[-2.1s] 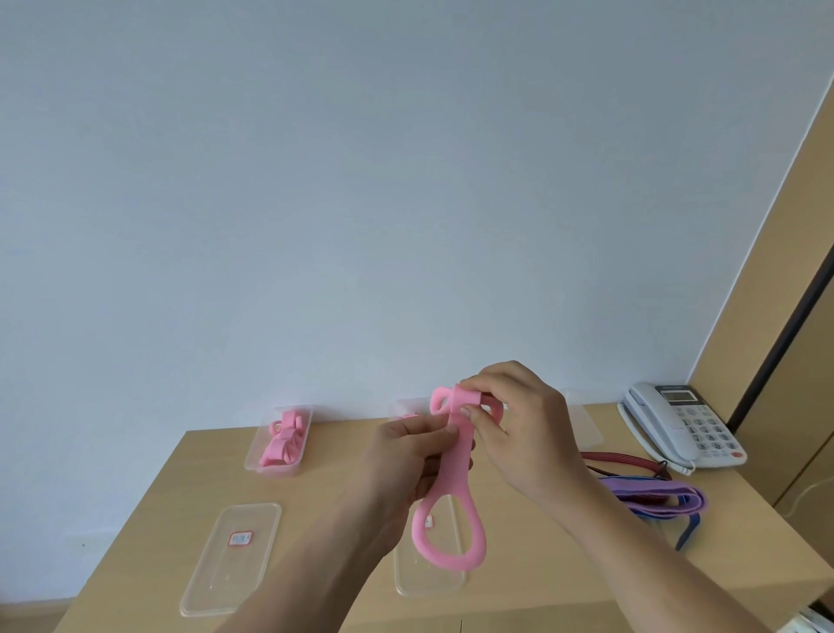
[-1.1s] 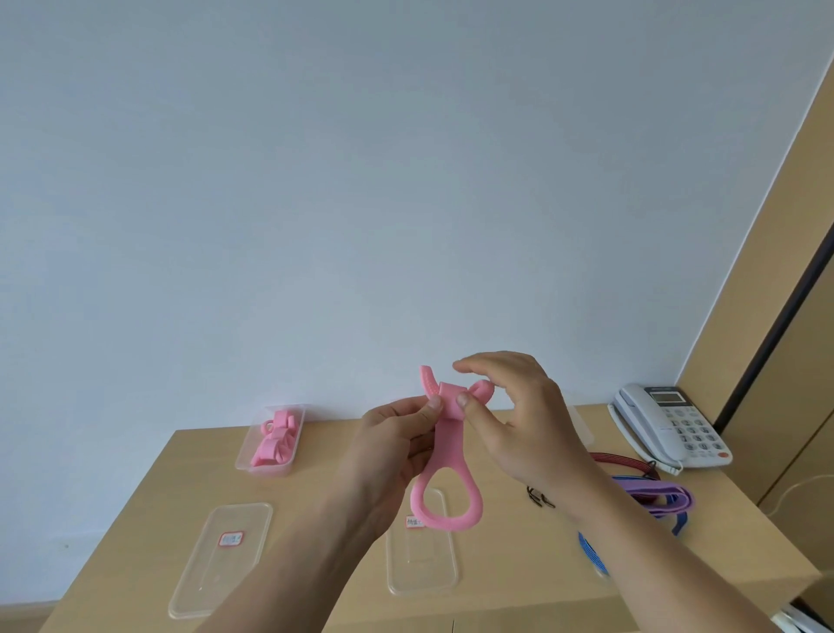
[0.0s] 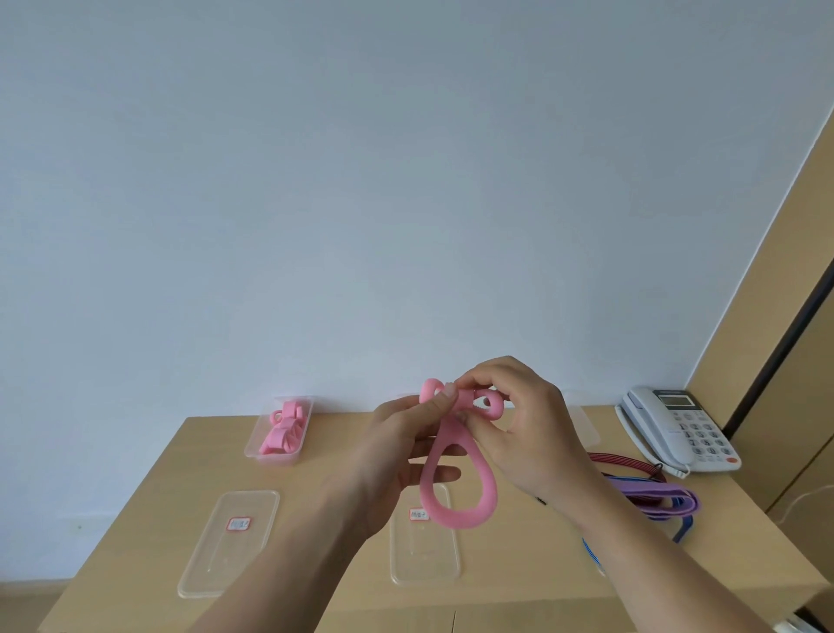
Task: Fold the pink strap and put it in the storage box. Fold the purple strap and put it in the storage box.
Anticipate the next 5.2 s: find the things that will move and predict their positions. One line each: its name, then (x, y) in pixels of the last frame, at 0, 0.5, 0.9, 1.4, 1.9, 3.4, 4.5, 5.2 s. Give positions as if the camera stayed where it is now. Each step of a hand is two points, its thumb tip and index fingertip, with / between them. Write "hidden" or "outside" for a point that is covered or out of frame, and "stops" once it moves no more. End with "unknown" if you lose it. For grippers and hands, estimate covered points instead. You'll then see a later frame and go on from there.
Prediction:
pink figure-eight strap: (455, 433) (442, 431) (435, 432) (436, 429) (396, 427) (409, 435) (409, 437) (416, 435)
left hand: (454, 382)/(473, 404) (434, 388)/(457, 410) (436, 411)/(436, 395) (433, 408)/(447, 424) (385, 409)/(408, 419) (391, 423)/(389, 420) (387, 418)/(382, 413) (530, 505)/(535, 490)
right hand: (461, 408)/(458, 391) (453, 424)/(441, 407) (441, 414)/(431, 389) (444, 412)/(431, 383) (404, 424)/(381, 397) (419, 428)/(417, 418) (417, 428)/(409, 429) (617, 548)/(613, 517)

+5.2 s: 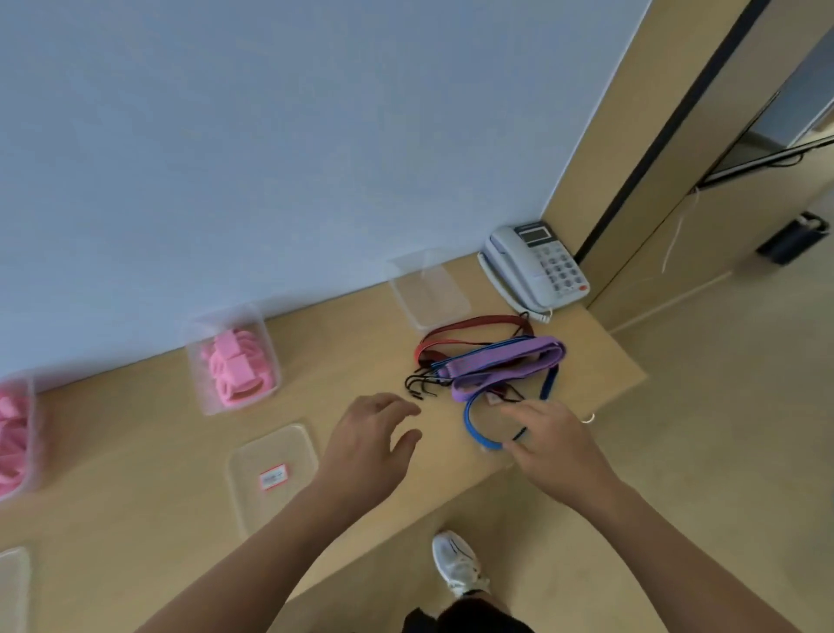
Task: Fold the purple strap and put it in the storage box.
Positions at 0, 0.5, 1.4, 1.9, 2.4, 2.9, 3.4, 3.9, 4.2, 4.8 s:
purple striped strap with hooks: (503, 364) (480, 372) (484, 330) (623, 382) outside outside outside outside outside outside
left hand: (412, 437)/(415, 415) (449, 397)/(446, 391) (485, 409)/(434, 371) (511, 490)/(513, 486) (830, 618)/outside outside outside outside outside outside
right hand: (508, 443)/(500, 407) (514, 364)/(508, 354) (527, 333)/(516, 334) (680, 433)/(681, 458) outside outside outside outside outside outside

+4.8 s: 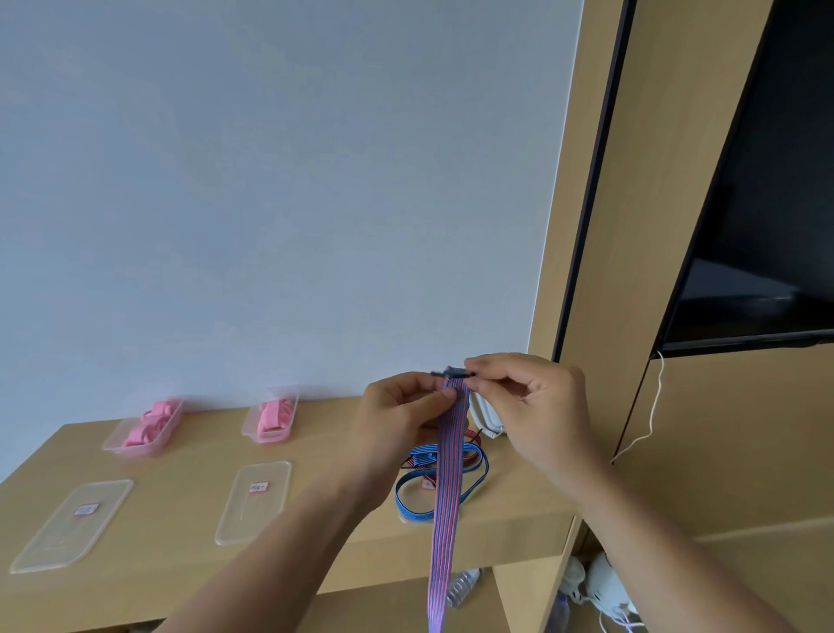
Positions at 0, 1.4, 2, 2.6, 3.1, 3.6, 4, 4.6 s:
purple striped strap with hooks: (450, 470) (454, 469) (441, 472) (439, 475) (454, 467) (461, 462) (464, 450) (461, 443)
left hand: (447, 394)/(457, 397) (451, 417)/(466, 426) (433, 388)/(454, 386) (437, 398)/(441, 385) (456, 394)/(475, 429) (456, 439)/(473, 437) (450, 462)/(474, 433) (430, 381)/(469, 411)
right hand: (474, 378)/(469, 367) (463, 380)/(459, 360) (463, 422)/(440, 401) (451, 425)/(439, 381) (472, 409)/(465, 372) (482, 391)/(481, 358) (485, 384)/(485, 348) (486, 375)/(493, 335)

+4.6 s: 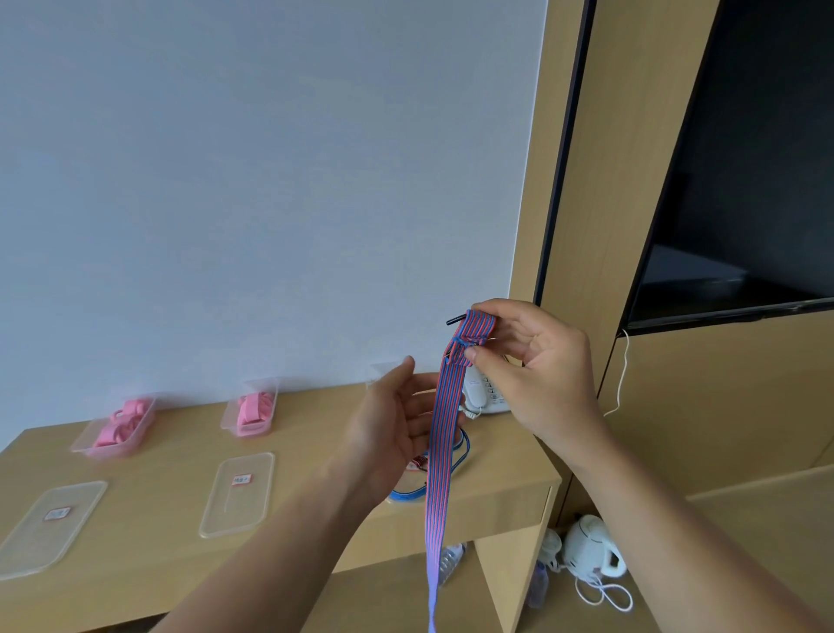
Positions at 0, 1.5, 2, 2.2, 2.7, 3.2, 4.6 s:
purple striped strap with hooks: (447, 411) (444, 426) (444, 417) (445, 417) (438, 419) (437, 444) (461, 396)
left hand: (414, 359)/(452, 385) (441, 385)/(459, 387) (442, 393)/(459, 385) (443, 388)/(461, 378) (435, 401)/(451, 406) (446, 412)/(468, 413) (456, 409)/(476, 422)
right hand: (468, 348)/(474, 308) (476, 376)/(449, 372) (457, 360)/(446, 345) (458, 357)/(455, 322) (450, 367)/(457, 322) (449, 352)/(473, 378) (473, 332)/(479, 313)

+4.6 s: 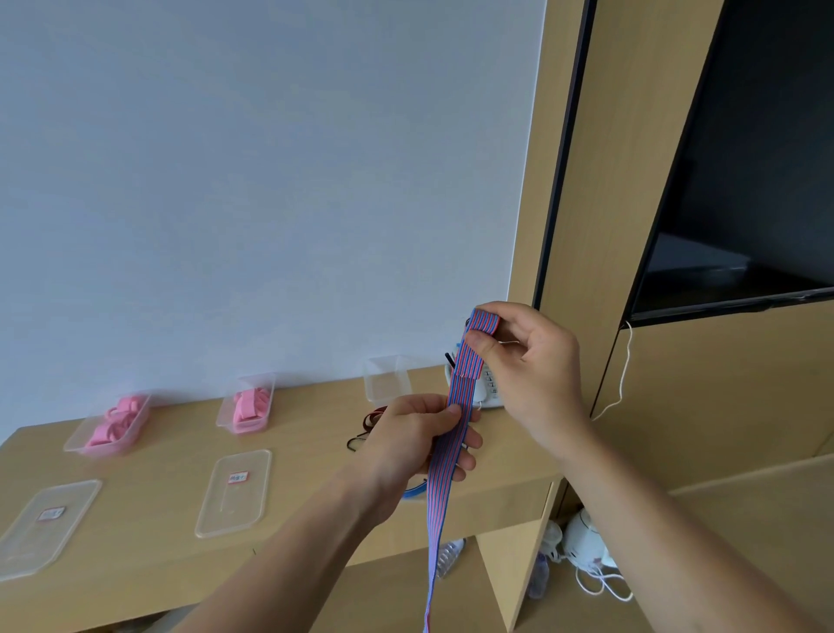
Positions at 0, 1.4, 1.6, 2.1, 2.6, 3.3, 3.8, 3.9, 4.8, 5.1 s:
purple striped strap with hooks: (459, 398) (437, 431) (435, 431) (447, 428) (446, 414) (436, 432) (436, 434) (438, 433) (451, 397) (449, 404)
left hand: (453, 411)/(475, 424) (422, 360)/(455, 375) (426, 364)/(454, 378) (452, 385)/(463, 402) (450, 365)/(467, 403) (429, 366)/(451, 389) (435, 373)/(457, 389) (435, 377)/(455, 395) (426, 353)/(465, 399) (427, 357)/(469, 405)
right hand: (471, 330)/(477, 311) (442, 402)/(438, 383) (448, 395)/(437, 388) (453, 388)/(444, 369) (462, 367)/(460, 338) (432, 424)/(430, 400) (428, 417)/(449, 347) (426, 419)/(430, 365) (443, 377)/(454, 336) (446, 383)/(454, 352)

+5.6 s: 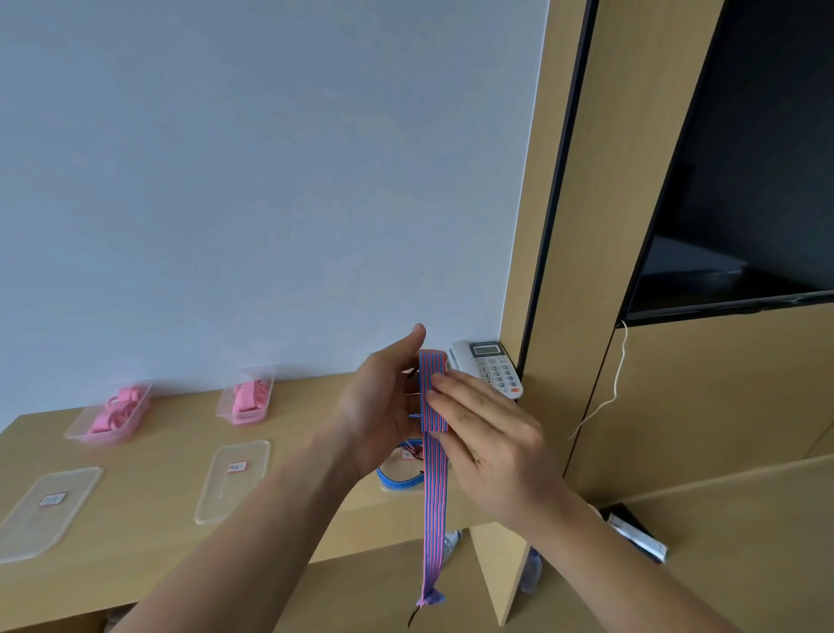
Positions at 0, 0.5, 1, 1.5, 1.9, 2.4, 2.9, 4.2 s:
purple striped strap with hooks: (434, 411) (430, 414) (450, 399) (459, 389) (456, 396) (445, 414) (447, 413) (455, 393)
left hand: (426, 333)/(446, 370) (415, 326)/(453, 377) (432, 345)/(465, 387) (448, 364)/(472, 409) (436, 373)/(469, 391) (442, 375)/(461, 375) (444, 384)/(453, 368) (439, 352)/(467, 412)
right hand: (443, 412)/(437, 385) (429, 416)/(441, 353) (448, 393)/(459, 346) (458, 383)/(468, 339) (461, 383)/(468, 351) (452, 423)/(457, 416) (445, 414)/(438, 365) (456, 383)/(456, 340)

